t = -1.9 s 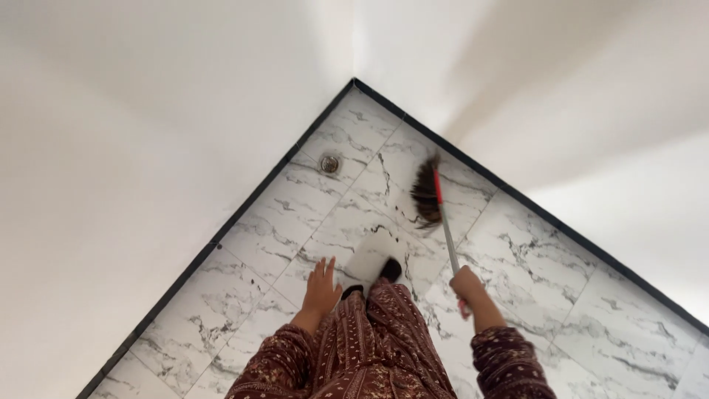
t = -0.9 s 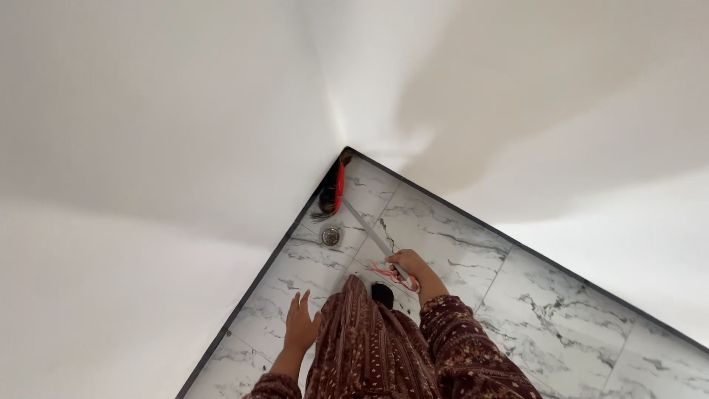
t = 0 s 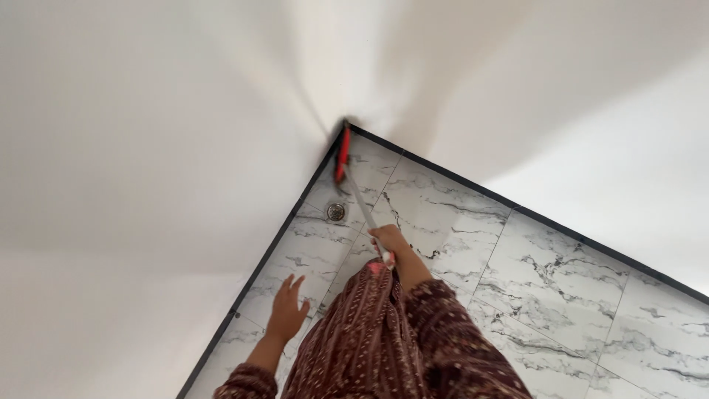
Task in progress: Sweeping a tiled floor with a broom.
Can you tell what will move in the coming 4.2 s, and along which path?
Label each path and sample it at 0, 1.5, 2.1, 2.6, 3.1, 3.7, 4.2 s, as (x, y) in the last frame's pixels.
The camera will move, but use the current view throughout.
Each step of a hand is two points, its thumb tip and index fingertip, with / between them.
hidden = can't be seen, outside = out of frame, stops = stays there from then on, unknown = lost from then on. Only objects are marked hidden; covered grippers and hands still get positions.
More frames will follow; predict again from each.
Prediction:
red broom with grey handle: (356, 193) (404, 173) (389, 176) (435, 195) (390, 184) (464, 257) (401, 294)
left hand: (309, 300)/(303, 275) (353, 249)/(350, 231) (335, 261)/(333, 248) (387, 222)/(387, 197) (359, 271)/(335, 239) (360, 294)/(350, 265) (339, 342)/(321, 311)
right hand: (368, 229)/(370, 239) (424, 212)/(431, 210) (424, 211)/(425, 211) (450, 233)/(447, 239) (418, 220)/(418, 225) (461, 312)/(461, 296) (439, 357)/(443, 337)

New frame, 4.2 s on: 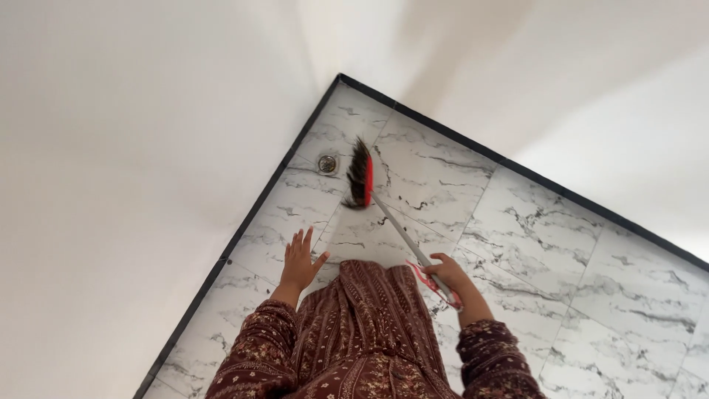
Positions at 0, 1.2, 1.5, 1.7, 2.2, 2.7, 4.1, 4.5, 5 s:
red broom with grey handle: (389, 216) (397, 113) (479, 135) (501, 151) (446, 139) (486, 206) (363, 299) (473, 321) (318, 384)
left hand: (329, 251)/(311, 225) (372, 171)/(348, 150) (412, 154)/(394, 131) (419, 138)/(401, 117) (421, 167)/(414, 141) (373, 219)/(368, 197) (340, 322)/(331, 296) (351, 377)/(335, 347) outside
right hand: (423, 270)/(427, 256) (425, 150)/(427, 151) (511, 176)/(509, 180) (521, 200)/(523, 207) (480, 190)/(477, 192) (468, 255)/(469, 255) (409, 354)/(407, 343) (462, 379)/(469, 377) outside

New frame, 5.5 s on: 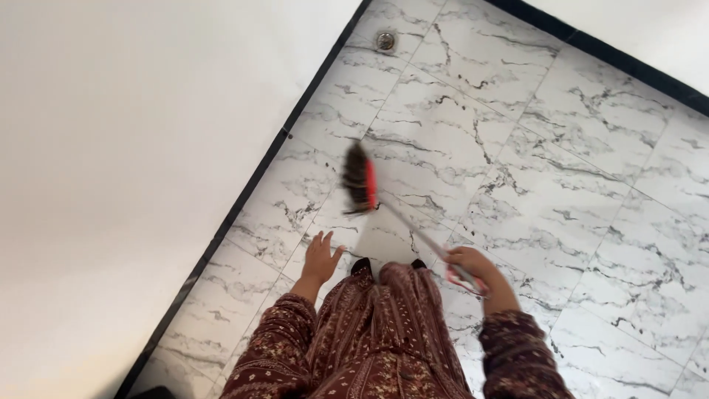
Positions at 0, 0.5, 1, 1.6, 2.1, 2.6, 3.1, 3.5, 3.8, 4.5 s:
red broom with grey handle: (399, 216) (422, 210) (434, 271) (484, 291) (466, 298) (452, 297) (389, 252) (388, 247) (462, 198) (433, 166)
left hand: (344, 247)/(331, 231) (361, 266)/(354, 242) (373, 286)/(368, 258) (408, 340)/(394, 309) (414, 352)/(403, 319) (382, 321)/(380, 291) (309, 284)/(297, 258) (326, 276)/(318, 248) (387, 247)/(382, 226) (448, 199)/(448, 202)
right hand: (444, 259)/(443, 260) (432, 281)/(438, 277) (475, 332)/(476, 328) (507, 349)/(510, 346) (472, 368)/(476, 359) (486, 360)/(486, 353) (392, 297)/(392, 301) (414, 295)/(418, 291) (438, 255)/(446, 253) (527, 213)/(540, 215)

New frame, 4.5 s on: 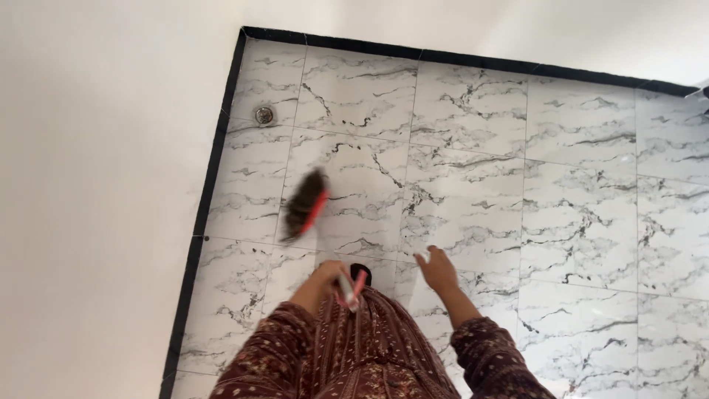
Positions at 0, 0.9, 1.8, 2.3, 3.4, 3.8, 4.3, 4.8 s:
red broom with grey handle: (322, 238) (260, 182) (270, 30) outside outside outside outside outside
left hand: (349, 263)/(349, 267) (288, 196)/(292, 208) (287, 57)/(294, 66) (203, 56)/(184, 50) (202, 56)/(189, 57) (208, 33)/(196, 34) (209, 42)/(197, 43) (216, 50)/(207, 51)
right hand: (415, 253)/(430, 246) (357, 211)/(365, 188) (293, 66)/(295, 74) outside (274, 1)/(276, 10) outside (297, 14)/(306, 19) outside

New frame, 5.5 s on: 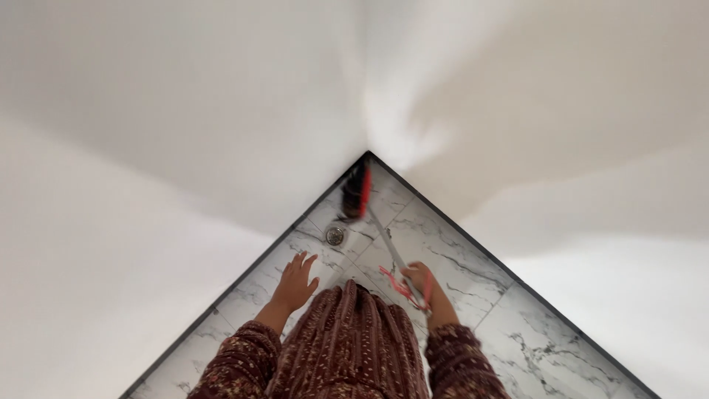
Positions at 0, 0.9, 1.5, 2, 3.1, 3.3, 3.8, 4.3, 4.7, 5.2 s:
red broom with grey handle: (377, 224) (385, 233) (368, 221) (427, 267) (410, 310) (377, 291) (450, 373) (359, 383) outside (270, 382)
left hand: (318, 278)/(316, 255) (308, 285)/(303, 263) (333, 282)/(334, 257) (350, 282)/(354, 260) (305, 325)/(315, 306) (297, 325)/(309, 305) (293, 362)/(303, 339) outside outside outside
right hand: (402, 268)/(405, 265) (412, 284)/(415, 282) (378, 270)/(384, 272) (438, 326)/(438, 332) (386, 353)/(395, 355) (367, 345)/(373, 347) outside outside outside outside

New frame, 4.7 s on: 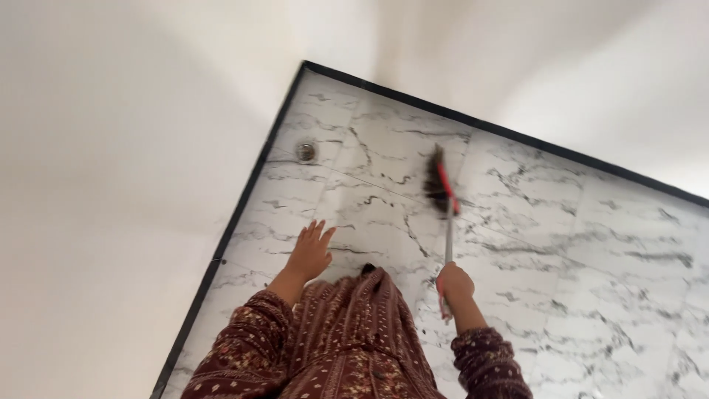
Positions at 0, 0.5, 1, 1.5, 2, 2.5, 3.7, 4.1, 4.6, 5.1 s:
red broom with grey handle: (450, 222) (285, 219) (374, 226) (322, 171) (293, 96) (402, 121) (428, 140) (403, 201) (511, 242) (439, 198)
left hand: (329, 252)/(333, 226) (297, 275)/(293, 251) (270, 287)/(271, 264) (225, 261)/(219, 237) (262, 180)/(255, 160) (318, 147)/(316, 127) (321, 167)/(329, 150) (350, 160)/(358, 137) (386, 211)/(394, 186) (399, 191)/(406, 167)
right hand: (446, 273)/(450, 271) (338, 275)/(344, 269) (395, 277)/(401, 279) (333, 235)/(343, 238) (307, 133)/(312, 141) (422, 163)/(421, 171) (392, 184)/(391, 189) (408, 254)/(408, 261) (474, 273)/(473, 277) (444, 241)/(439, 245)

